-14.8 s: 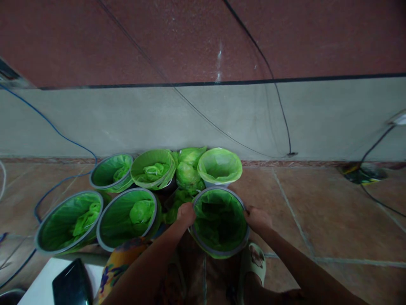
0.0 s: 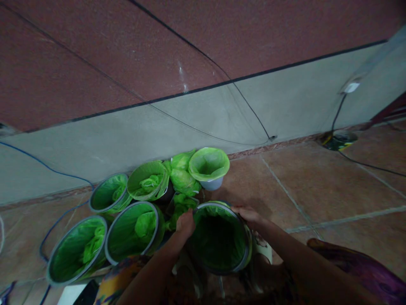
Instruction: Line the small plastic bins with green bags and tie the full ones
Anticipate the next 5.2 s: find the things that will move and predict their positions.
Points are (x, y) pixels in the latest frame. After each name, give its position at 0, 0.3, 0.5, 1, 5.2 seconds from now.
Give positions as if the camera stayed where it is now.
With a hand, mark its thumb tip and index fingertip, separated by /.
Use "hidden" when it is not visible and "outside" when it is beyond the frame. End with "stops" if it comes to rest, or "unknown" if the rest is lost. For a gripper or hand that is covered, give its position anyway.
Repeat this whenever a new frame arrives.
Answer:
gray plastic bin rim ring: (219, 238) (219, 239) (220, 241) (223, 245) (221, 225)
small bin lined with green bag: (219, 239) (219, 240) (220, 242) (223, 246) (222, 228)

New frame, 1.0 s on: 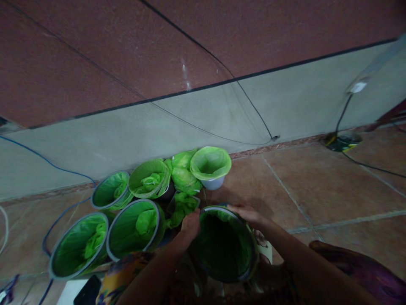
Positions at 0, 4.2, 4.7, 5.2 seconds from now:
gray plastic bin rim ring: (224, 244) (222, 224) (223, 224) (220, 220)
small bin lined with green bag: (224, 245) (223, 227) (224, 227) (219, 223)
left hand: (196, 220)/(198, 215) (193, 225)/(193, 220) (194, 225)/(194, 220) (192, 218)/(190, 211)

